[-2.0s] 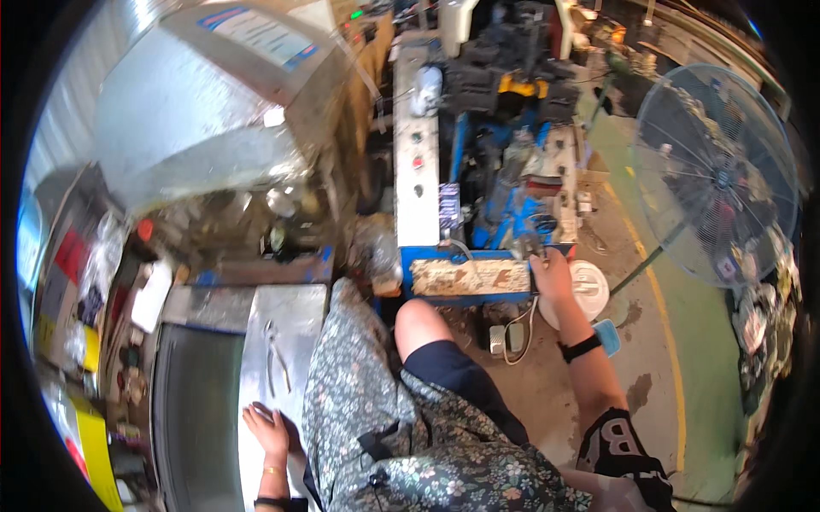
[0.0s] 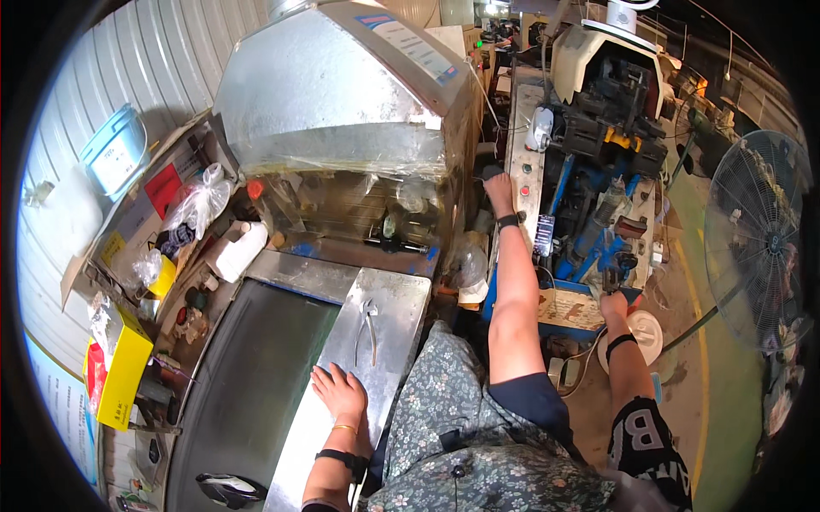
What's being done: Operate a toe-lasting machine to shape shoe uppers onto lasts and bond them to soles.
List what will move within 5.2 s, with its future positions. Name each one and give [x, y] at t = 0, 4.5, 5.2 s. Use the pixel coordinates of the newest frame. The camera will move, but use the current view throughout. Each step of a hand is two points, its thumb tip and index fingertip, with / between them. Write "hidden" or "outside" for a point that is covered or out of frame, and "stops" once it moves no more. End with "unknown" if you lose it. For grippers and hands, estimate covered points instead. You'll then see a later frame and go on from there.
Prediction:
left hand: [356, 373]/[336, 361] [464, 373]/[466, 371] [472, 371]/[474, 370]

